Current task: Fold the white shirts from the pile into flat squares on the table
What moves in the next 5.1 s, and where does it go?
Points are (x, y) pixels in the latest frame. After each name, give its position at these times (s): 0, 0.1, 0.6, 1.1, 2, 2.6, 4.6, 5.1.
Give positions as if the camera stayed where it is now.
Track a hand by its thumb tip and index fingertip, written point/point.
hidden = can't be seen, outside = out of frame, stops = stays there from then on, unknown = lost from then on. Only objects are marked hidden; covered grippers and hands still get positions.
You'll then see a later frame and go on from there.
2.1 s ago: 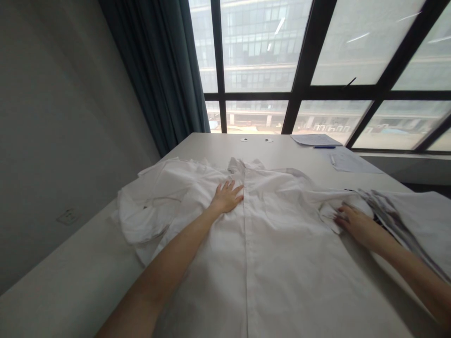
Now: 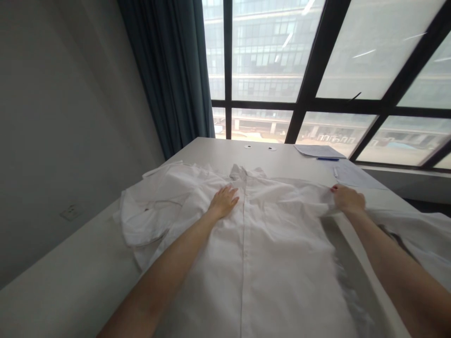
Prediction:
left hand: (236, 197)/(235, 189) (229, 191)/(228, 184) (219, 177)/(216, 172) (229, 176)/(230, 173) (248, 189)/(245, 181) (243, 188)/(245, 183) (250, 172)/(248, 169) unknown

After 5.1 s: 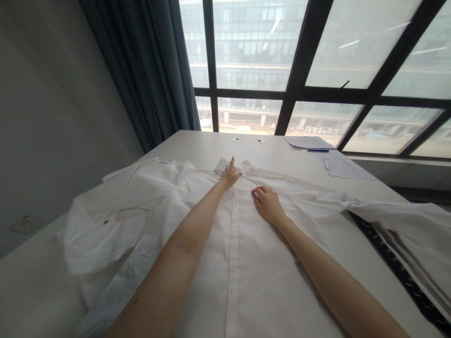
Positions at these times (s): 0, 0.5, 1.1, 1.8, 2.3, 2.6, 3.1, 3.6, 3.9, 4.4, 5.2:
right hand: (257, 197)/(251, 194) (257, 198)/(251, 193) (259, 190)/(263, 173) (243, 184)/(246, 168) (242, 186)/(241, 178) (250, 183)/(246, 178) (257, 182)/(250, 178) (254, 188)/(246, 183) (252, 185)/(248, 182) (257, 187)/(250, 182) (238, 187)/(238, 179)

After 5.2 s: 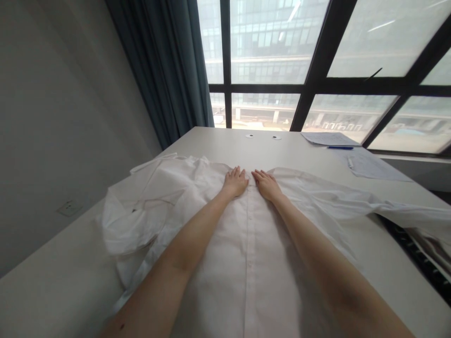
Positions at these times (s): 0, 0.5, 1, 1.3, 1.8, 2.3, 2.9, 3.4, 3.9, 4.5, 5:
left hand: (248, 179)/(245, 171) (236, 176)/(233, 167) (232, 174)/(234, 169) (229, 176)/(235, 171) (250, 185)/(254, 178) (238, 186)/(237, 175) (225, 182)/(224, 173) (245, 202)/(244, 191) (199, 212)/(200, 197) (219, 282)/(227, 250) (163, 299)/(176, 266)
right hand: (253, 183)/(253, 175) (263, 180)/(269, 171) (274, 177)/(269, 170) (273, 182)/(264, 177) (260, 183)/(255, 174) (265, 185)/(267, 174) (284, 184)/(286, 176) (275, 207)/(270, 195) (312, 230)/(308, 212) (292, 316)/(281, 274) outside/(346, 300)

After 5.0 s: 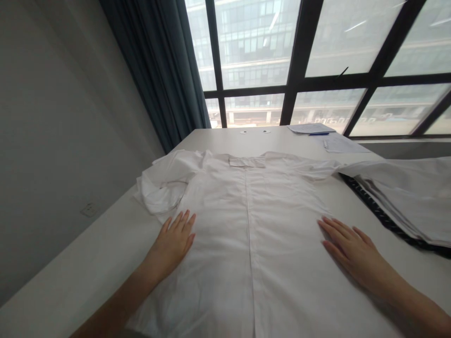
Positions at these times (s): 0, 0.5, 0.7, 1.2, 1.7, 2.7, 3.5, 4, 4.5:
left hand: (193, 234)/(198, 217) (234, 321)/(253, 277) (231, 330)/(261, 294) outside/(245, 324) (236, 319)/(241, 319) (237, 335)/(269, 330) outside outside (242, 260)/(251, 233)
right hand: (322, 243)/(315, 224) (313, 301)/(289, 271) (313, 316)/(293, 288) (303, 334)/outside outside (315, 333)/(285, 313) (273, 226)/(262, 211) (298, 193)/(296, 184) (279, 236)/(269, 222)

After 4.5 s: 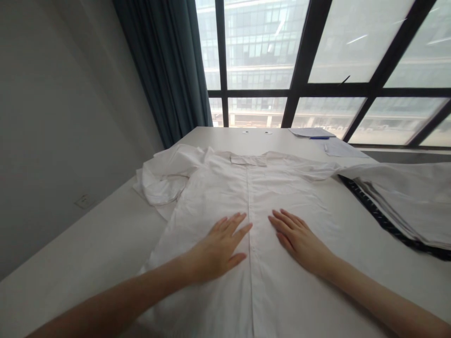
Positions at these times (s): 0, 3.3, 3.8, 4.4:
left hand: (241, 254)/(252, 227) (254, 232)/(263, 221) (235, 199)/(230, 180) (250, 221)/(257, 212)
right hand: (279, 232)/(269, 218) (411, 170)/(406, 168) (280, 219)/(272, 225) (299, 197)/(286, 194)

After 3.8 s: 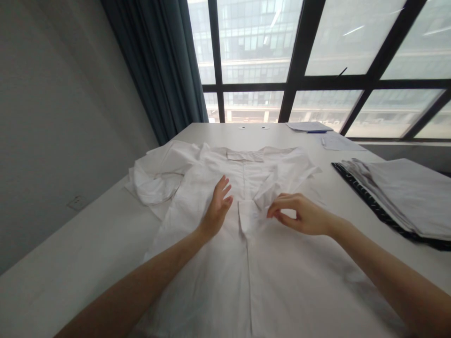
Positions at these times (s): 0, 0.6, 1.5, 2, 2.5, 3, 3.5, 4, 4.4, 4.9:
left hand: (231, 196)/(226, 177) (248, 218)/(254, 208) (195, 208)/(210, 195) (229, 221)/(226, 215) (220, 195)/(215, 191) (220, 189)/(216, 194) (238, 228)/(231, 221) (247, 249)/(239, 252) (229, 212)/(222, 209) (255, 235)/(262, 216)
right hand: (278, 216)/(270, 222) (297, 192)/(284, 189) (296, 188)/(291, 186) (296, 188)/(291, 185) unknown

